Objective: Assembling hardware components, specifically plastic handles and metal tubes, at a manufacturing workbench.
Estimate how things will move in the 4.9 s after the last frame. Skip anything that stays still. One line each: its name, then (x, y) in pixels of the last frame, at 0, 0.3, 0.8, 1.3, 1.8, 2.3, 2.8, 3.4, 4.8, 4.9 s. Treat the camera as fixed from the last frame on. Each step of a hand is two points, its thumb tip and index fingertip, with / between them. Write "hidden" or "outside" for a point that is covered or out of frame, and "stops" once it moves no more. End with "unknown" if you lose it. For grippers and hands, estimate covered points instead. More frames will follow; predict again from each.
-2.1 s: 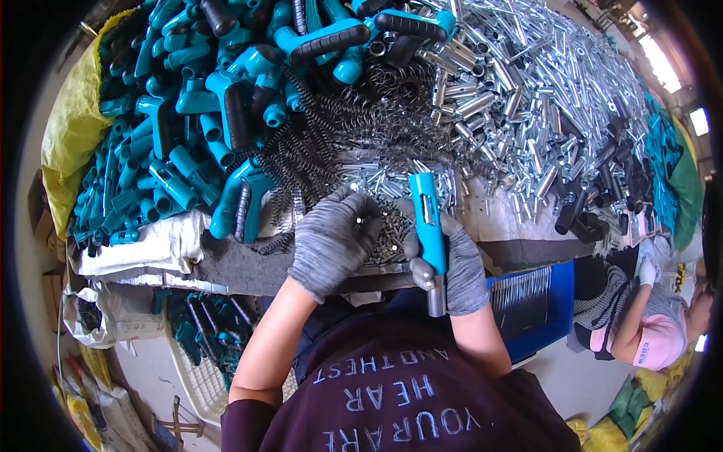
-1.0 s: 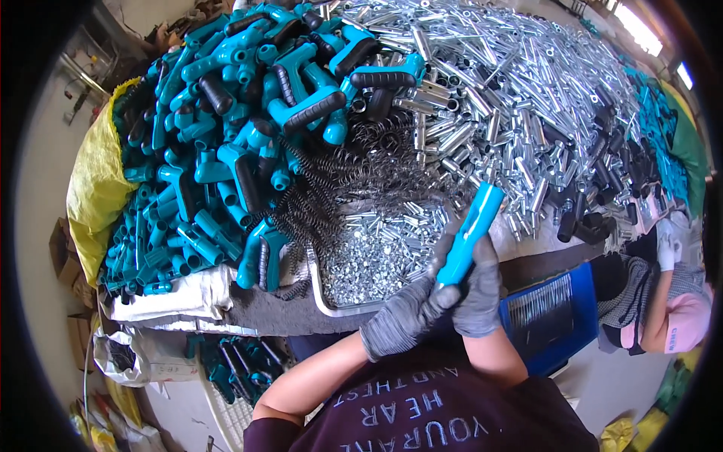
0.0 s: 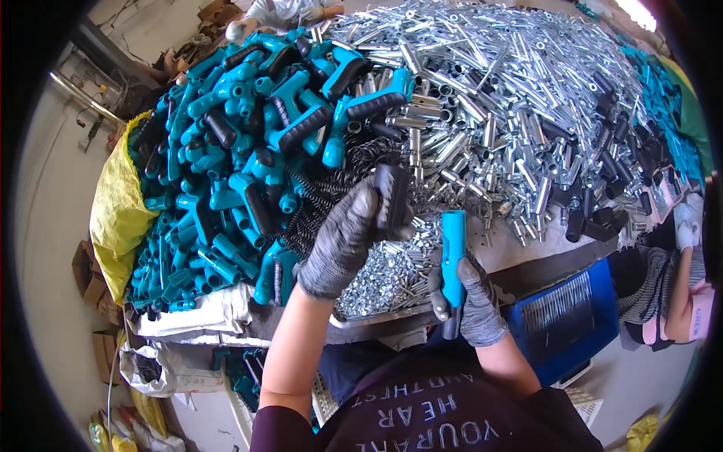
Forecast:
teal barrel housing with metal tube: (453, 267) (423, 302) (417, 328) (415, 323) (414, 319) (411, 311) (409, 318) (406, 326) (429, 322) (443, 337)
black rubber grip sleeve: (391, 199) (385, 279) (393, 285) (400, 289) (390, 302) (386, 293) (390, 286) (382, 314) (403, 291) (425, 306)
teal pistol handle with black grip: (282, 272) (282, 272) (282, 272) (282, 272) (282, 272) (282, 272) (239, 243) (303, 279) (327, 258) (357, 246)
left hand: (363, 192)/(400, 181) (382, 258)/(386, 258) (413, 274)/(393, 280) (301, 215)/(289, 217) (358, 287)/(358, 284) (321, 281)/(309, 269) (250, 255)/(227, 240) (311, 304)/(301, 267) (292, 222)/(354, 204) (293, 199)/(343, 195)
right hand: (465, 260)/(438, 260) (430, 310)/(415, 311) (413, 311)/(401, 296) (403, 306)/(394, 308) (384, 322)/(394, 306) (378, 316)/(390, 303) (382, 307)/(393, 297) (375, 337)/(394, 315) (404, 319)/(394, 334) (422, 331)/(398, 332)

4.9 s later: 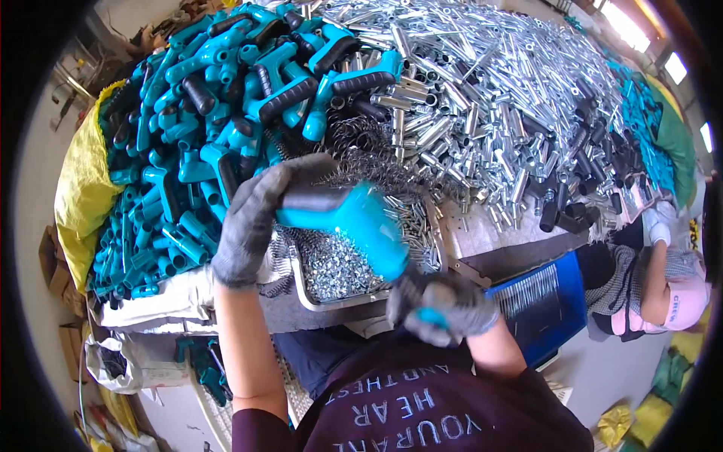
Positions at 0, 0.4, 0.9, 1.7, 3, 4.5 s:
teal barrel housing with metal tube: (429, 318) hidden hidden (403, 326) (405, 281) (460, 253)
black rubber grip sleeve: (411, 285) (356, 307) (368, 328) (383, 288) (414, 238) (449, 197)
teal pistol handle with black grip: (350, 215) (297, 258) (292, 274) (388, 178) (451, 163) (470, 103)
flat metal wrench: (469, 273) (469, 273) (469, 273) (469, 273) (432, 277) (465, 240)
left hand: (283, 160)/(331, 164) (295, 177)/(346, 174) (304, 167)/(349, 168) (362, 188)/(383, 142) (419, 289)/(420, 255) (463, 224)/(457, 210)
right hand: (410, 311)/(380, 314) (383, 316)/(367, 319) (383, 302)/(365, 324) (394, 305)/(376, 327) (456, 289)/(452, 287) (476, 248)/(471, 231)

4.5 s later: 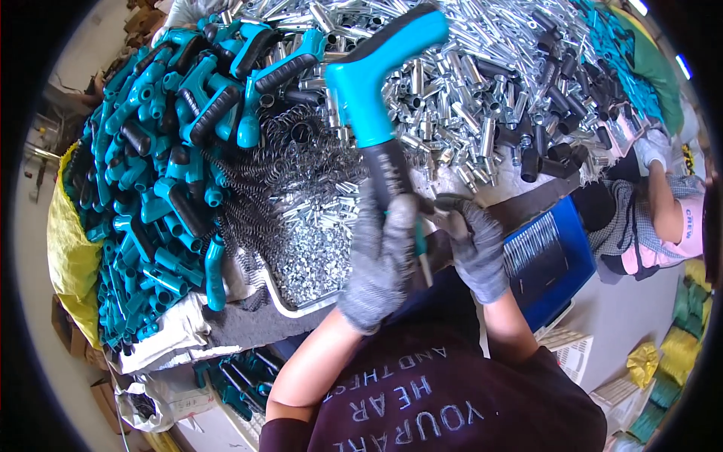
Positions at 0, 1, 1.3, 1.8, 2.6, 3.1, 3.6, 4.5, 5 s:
teal barrel housing with metal tube: (416, 235) (510, 233) (474, 246) (459, 248) (459, 245) (458, 296) (403, 298) hidden hidden
black rubber grip sleeve: (389, 173) (548, 242) (524, 239) (506, 239) (503, 233) (519, 265) (431, 286) hidden hidden
teal pistol handle with black grip: (378, 59) (579, 250) (564, 234) (538, 226) (539, 222) (588, 225) (482, 275) (398, 299) hidden
flat metal wrench: (435, 211) (433, 226) hidden hidden hidden (441, 220) stops
left hand: (408, 202)/(406, 184) (416, 229)/(414, 214) (374, 263)/(373, 253) (364, 271)/(357, 234) (374, 273)/(357, 229) (410, 332)/(408, 306) (386, 312)/(385, 305) (351, 273)/(347, 269) (371, 295)/(369, 287)
right hand: (446, 219)/(438, 201) (475, 240)/(454, 209) (426, 265)/(416, 238) (416, 265)/(402, 241) (417, 260)/(401, 242) (397, 330)/(391, 300) (444, 292)/(440, 296) (392, 302)/(394, 286) (383, 296)/(383, 285)

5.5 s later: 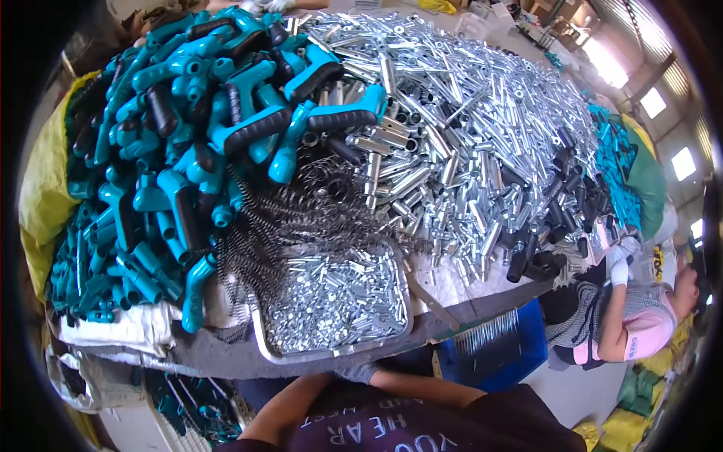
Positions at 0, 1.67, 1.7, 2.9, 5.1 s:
slotted steel tube: hidden hidden hidden (331, 308) (282, 335)
left hand: (361, 368)/(354, 352) (124, 409)/(118, 402) (124, 399)/(119, 393) (338, 324)/(313, 293) (268, 339)/(272, 310)
right hand: (325, 366)/(325, 350) (351, 330)/(335, 337) (351, 334)/(337, 339) (356, 279)/(345, 260) (336, 360)/(336, 349)

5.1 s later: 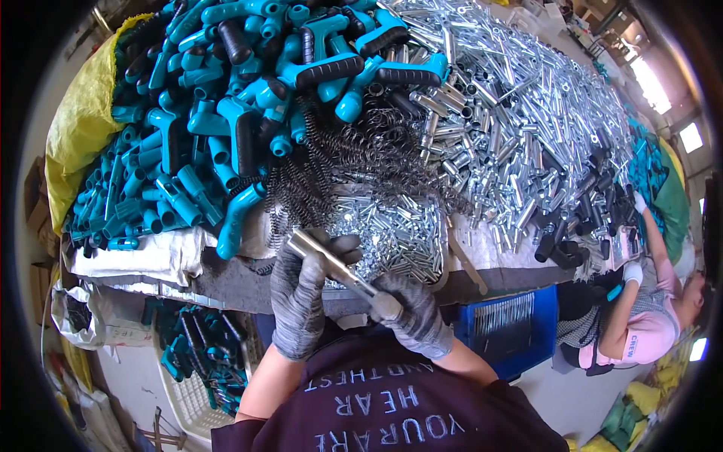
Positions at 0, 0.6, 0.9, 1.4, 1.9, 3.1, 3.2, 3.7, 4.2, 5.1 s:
slotted steel tube: (328, 262) (345, 243) (343, 242) (340, 241) (341, 241) (371, 285) (378, 295) (371, 296) (386, 315) (369, 259)
dark coil spring: hidden hidden hidden hidden hidden (431, 260) (420, 270) (433, 274) hidden hidden
left hand: (320, 257)/(322, 235) (344, 260)/(336, 243) (345, 260)/(339, 247) (342, 258)/(337, 245) (343, 258)/(337, 246) (353, 297)/(353, 304) (364, 308)/(361, 313) (374, 310)/(362, 298) (383, 331)/(380, 289) (354, 274)/(354, 271)
right hand: (377, 294)/(374, 289) (373, 166)/(387, 139) (390, 158)/(395, 149) (358, 141)/(350, 128) (432, 94)/(435, 86) (446, 270)/(445, 253) (432, 283)/(437, 265) (450, 278)/(446, 261) (405, 317)/(393, 301) (476, 319)/(471, 319)

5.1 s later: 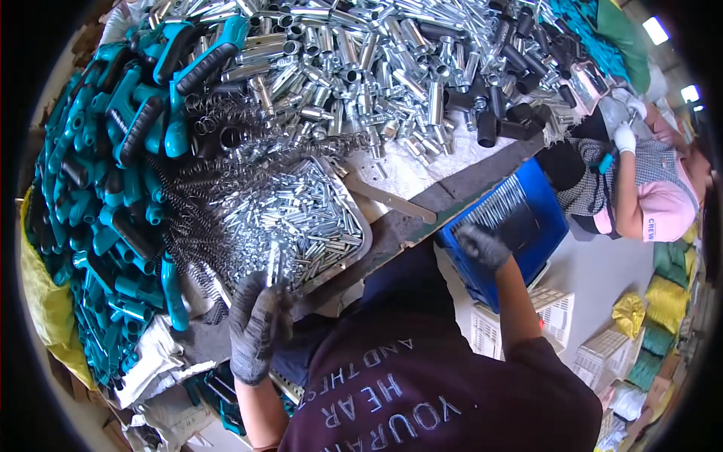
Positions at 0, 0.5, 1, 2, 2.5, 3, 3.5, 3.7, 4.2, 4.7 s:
slotted steel tube: (275, 264) (267, 255) (248, 266) (267, 291) (281, 301) (283, 296) (283, 295) (290, 287) (286, 292) (290, 285)
thin steel pin rod: hidden hidden (535, 185) (353, 198) (328, 228) (305, 248) (300, 256) hidden hidden hidden
left hand: (263, 291)/(272, 282) (265, 277)/(271, 267) (246, 292)/(267, 282) (266, 315)/(273, 307) (282, 320)/(276, 307) (287, 313)/(277, 300) (289, 311)/(280, 299) (290, 313)/(285, 299) (288, 317)/(280, 294) (282, 308)/(280, 295)
right hand: (463, 234)/(459, 235) (473, 221)/(474, 220) (524, 194)/(523, 194) (384, 160)/(375, 156) (346, 188)/(341, 186) (312, 213)/(312, 213) (294, 263)/(287, 246) (309, 241)/(297, 229) (312, 241)/(302, 237) (312, 236)/(303, 237)

